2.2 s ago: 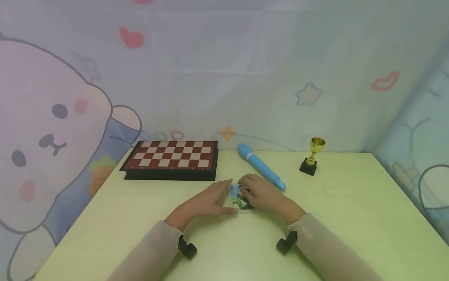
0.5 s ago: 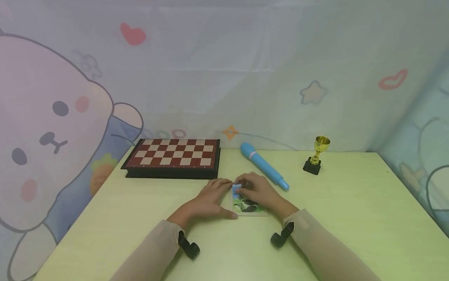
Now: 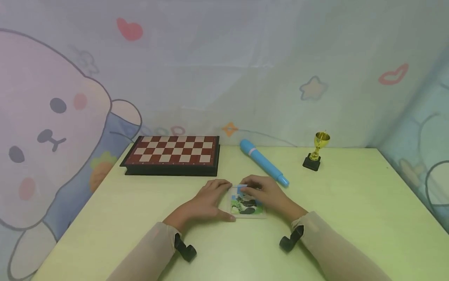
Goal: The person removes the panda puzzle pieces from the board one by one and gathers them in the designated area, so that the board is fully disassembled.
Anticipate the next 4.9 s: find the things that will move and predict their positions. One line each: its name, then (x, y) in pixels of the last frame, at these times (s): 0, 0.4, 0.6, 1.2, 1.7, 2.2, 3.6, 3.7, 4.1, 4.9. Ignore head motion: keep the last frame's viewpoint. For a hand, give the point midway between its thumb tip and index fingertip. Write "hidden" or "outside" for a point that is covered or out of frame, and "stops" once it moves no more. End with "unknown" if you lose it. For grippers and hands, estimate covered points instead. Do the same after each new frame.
blue sky corner puzzle piece: (242, 189) (257, 189) (270, 192) (269, 195) (268, 194) hidden hidden hidden hidden hidden
right hand: (238, 185) (251, 186) (263, 188) (262, 190) (262, 190) (243, 189) (233, 190) (233, 191) (234, 190) (234, 187)

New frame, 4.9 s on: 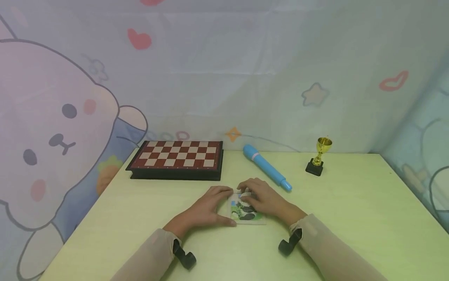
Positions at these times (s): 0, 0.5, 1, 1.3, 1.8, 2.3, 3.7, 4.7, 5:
panda face puzzle piece: (245, 195) (244, 195) (245, 194) (245, 194) (247, 192) (275, 192) (286, 198) stops
right hand: (238, 190) (238, 192) (237, 192) (238, 193) (239, 191) (267, 189) (281, 196) stops

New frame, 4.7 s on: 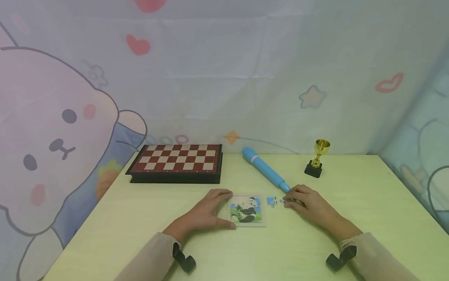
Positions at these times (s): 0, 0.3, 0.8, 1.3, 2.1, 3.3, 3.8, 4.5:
panda ear corner puzzle piece: (255, 201) (255, 201) (255, 201) (255, 201) (256, 200) (254, 199) (254, 197) (262, 193)
right hand: (280, 200) (281, 197) (279, 195) (253, 198) (249, 195) (249, 197) (249, 194) (256, 192)

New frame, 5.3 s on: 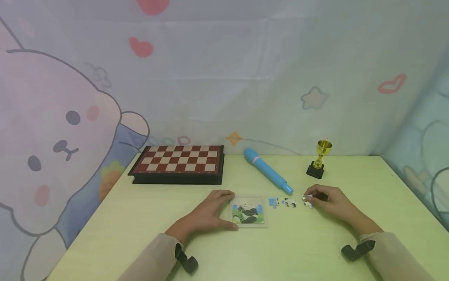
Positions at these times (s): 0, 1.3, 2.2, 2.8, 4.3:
right hand: (301, 193) (297, 195) (297, 195) (297, 194) (232, 200)

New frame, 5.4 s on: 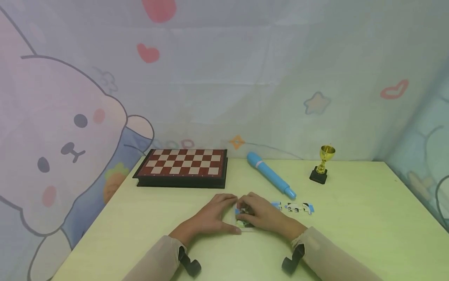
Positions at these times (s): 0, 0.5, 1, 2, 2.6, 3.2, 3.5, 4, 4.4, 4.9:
blue and green edge puzzle piece: (239, 212) (239, 213) (239, 212) (248, 206) (276, 214) (277, 217) (277, 217) (277, 218) (278, 219) hidden
right hand: (235, 208) (235, 210) (235, 211) (244, 202) (271, 209) (273, 212) (273, 213) (273, 213) (271, 210) (241, 205)

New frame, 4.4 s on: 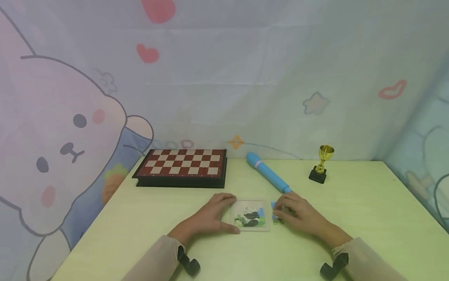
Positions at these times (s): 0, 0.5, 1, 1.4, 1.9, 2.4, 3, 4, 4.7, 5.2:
right hand: (270, 209) (240, 204) (242, 206) (242, 205) (243, 206) (241, 206) (243, 205) (242, 210) stops

